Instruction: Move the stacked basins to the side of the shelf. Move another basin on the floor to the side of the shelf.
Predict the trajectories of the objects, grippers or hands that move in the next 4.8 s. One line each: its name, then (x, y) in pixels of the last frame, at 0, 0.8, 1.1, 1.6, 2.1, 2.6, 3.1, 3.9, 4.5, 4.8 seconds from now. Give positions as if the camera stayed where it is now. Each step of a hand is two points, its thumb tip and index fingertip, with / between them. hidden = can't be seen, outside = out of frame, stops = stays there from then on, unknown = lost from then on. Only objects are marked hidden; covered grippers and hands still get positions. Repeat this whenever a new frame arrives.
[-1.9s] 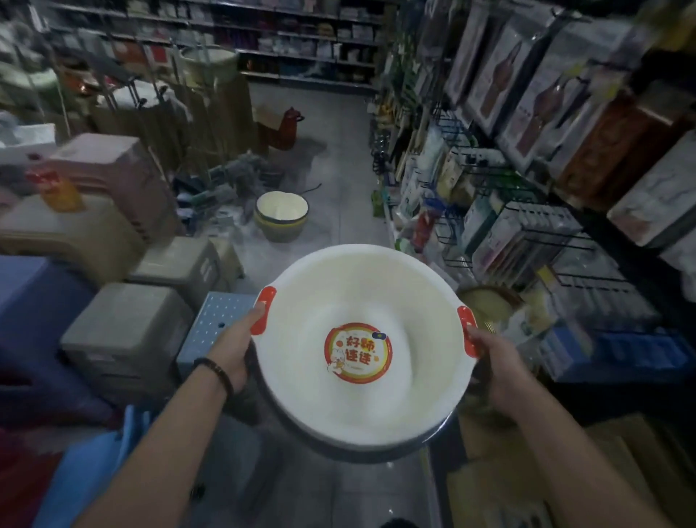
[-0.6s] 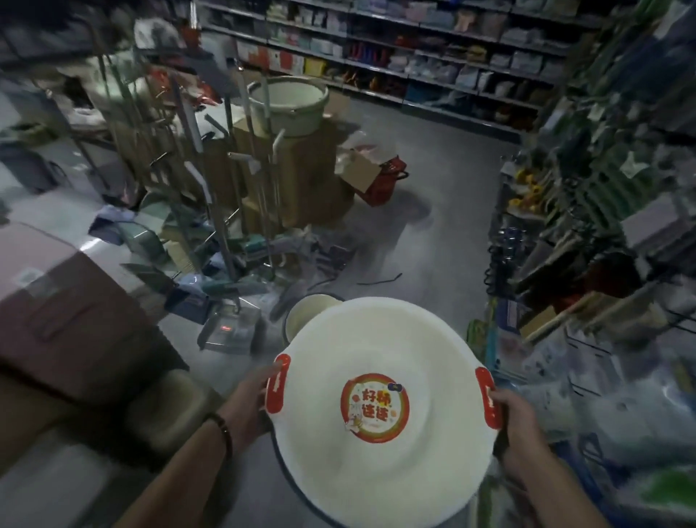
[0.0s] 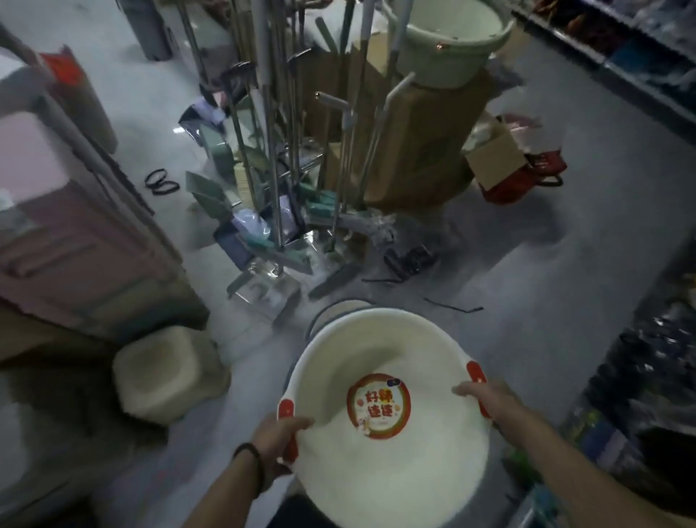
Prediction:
stacked basins, white with red handles on top: (385, 416) (362, 349) (363, 349) (359, 341) stops
left hand: (315, 426)/(308, 425) (335, 364)/(328, 366) (332, 362)/(329, 363) (296, 337)/(291, 340) unknown
right hand: (450, 392)/(457, 387) (390, 316)/(394, 314) (396, 318)/(395, 314) (318, 306)/(311, 303) unknown

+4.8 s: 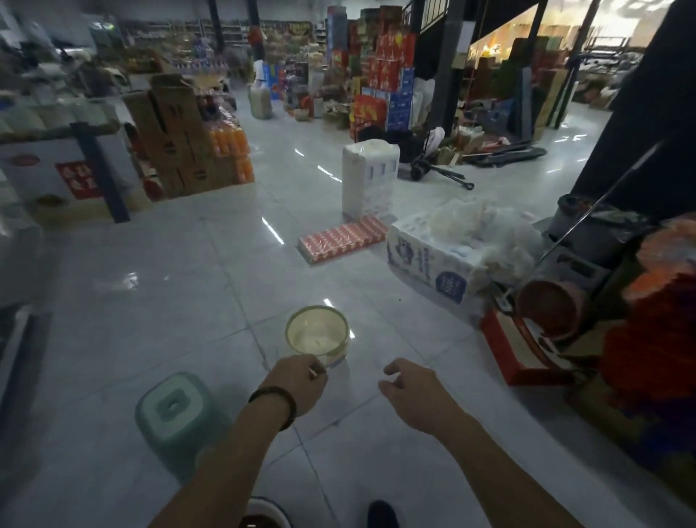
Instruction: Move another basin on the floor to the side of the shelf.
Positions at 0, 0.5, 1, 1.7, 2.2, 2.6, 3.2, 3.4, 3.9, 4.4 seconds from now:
cream basin with green rim: (318, 333) (318, 333) (318, 333) (318, 335) (331, 327) (365, 282) (447, 346) (507, 438) outside hidden
left hand: (326, 371)/(323, 376) (313, 278)/(312, 282) (288, 279)/(287, 281) (304, 304)/(306, 312) (312, 297)/(314, 308) (346, 244)/(345, 263) (461, 270)/(462, 295) (541, 338)/(540, 367) unknown
right hand: (380, 379)/(384, 373) (352, 279)/(355, 283) (335, 290)/(338, 294) (346, 344)/(340, 349) (366, 324)/(357, 330) (400, 280)/(397, 298) (476, 397)/(462, 406) outside unknown

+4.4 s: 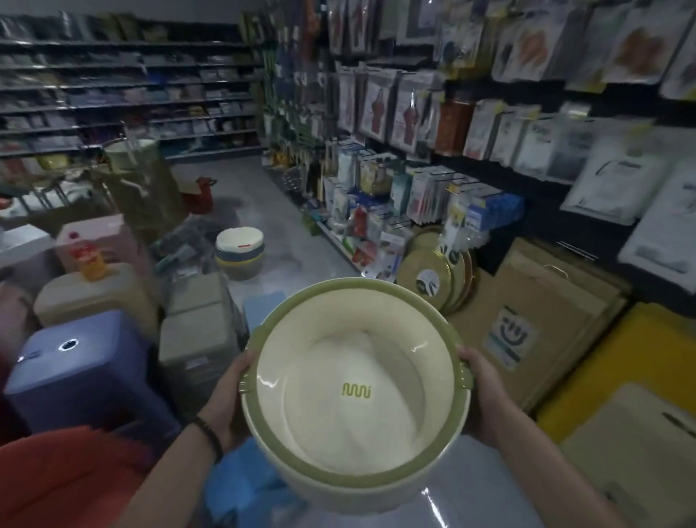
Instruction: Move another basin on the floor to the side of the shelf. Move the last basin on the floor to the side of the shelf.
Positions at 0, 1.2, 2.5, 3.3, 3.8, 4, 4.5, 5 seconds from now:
cream basin with green rim: (357, 390) (344, 185) (249, 169) (237, 216) (235, 215) (232, 199) hidden hidden
left hand: (258, 351)/(283, 368) (309, 180)/(313, 189) (243, 174)/(243, 180) (246, 224)/(245, 228) (236, 221)/(237, 226) (233, 200)/(234, 203) (245, 163)/(247, 166) (308, 157)/(308, 162)
right hand: (451, 347)/(435, 371) (371, 166)/(367, 171) (250, 155)/(251, 162) (232, 204)/(227, 210) (231, 208)/(231, 210) (226, 193)/(225, 198) (230, 156)/(229, 161) (290, 150)/(289, 155)

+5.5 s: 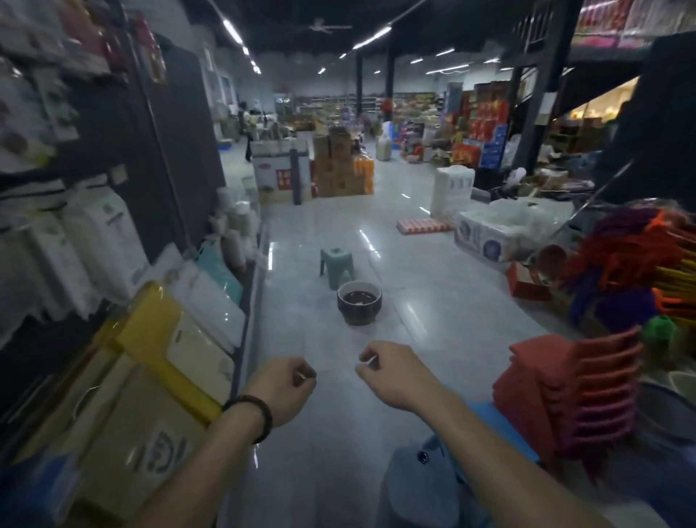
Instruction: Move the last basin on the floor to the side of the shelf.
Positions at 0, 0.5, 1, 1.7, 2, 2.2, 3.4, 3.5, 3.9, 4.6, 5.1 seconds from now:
brown basin with white inner rim: (359, 302) (359, 302) (359, 302) (359, 302) (359, 302) (359, 302) (363, 284) (369, 273) (388, 236) (366, 269) (343, 369)
left hand: (315, 377)/(315, 376) (290, 270)/(291, 271) (316, 237)/(317, 240) (323, 230)/(323, 234) (332, 242)/(331, 244) (339, 257)/(337, 258) (353, 265)/(352, 271) (361, 254)/(360, 259) (388, 211)/(387, 219) (390, 232)/(387, 241) (407, 317)/(396, 337)
right hand: (358, 364)/(360, 359) (316, 264)/(320, 267) (332, 238)/(333, 241) (343, 235)/(344, 238) (356, 247)/(356, 247) (367, 262)/(367, 267) (380, 279)/(375, 284) (384, 267)/(381, 274) (393, 227)/(390, 238) (332, 262)/(329, 268) (276, 340)/(283, 359)

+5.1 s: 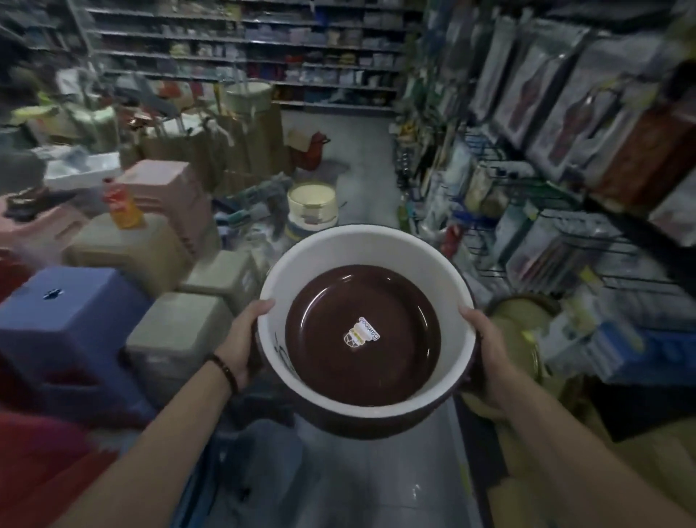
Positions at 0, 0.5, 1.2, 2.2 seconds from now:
brown basin with white inner rim: (365, 330) (409, 222) (370, 159) (326, 147)
left hand: (274, 302)/(297, 311) (361, 199)/(363, 213) (336, 150)/(338, 162) (304, 153)/(306, 159)
right hand: (454, 308)/(441, 338) (465, 201)/(455, 220) (403, 144)/(398, 151) (340, 132)/(340, 139)

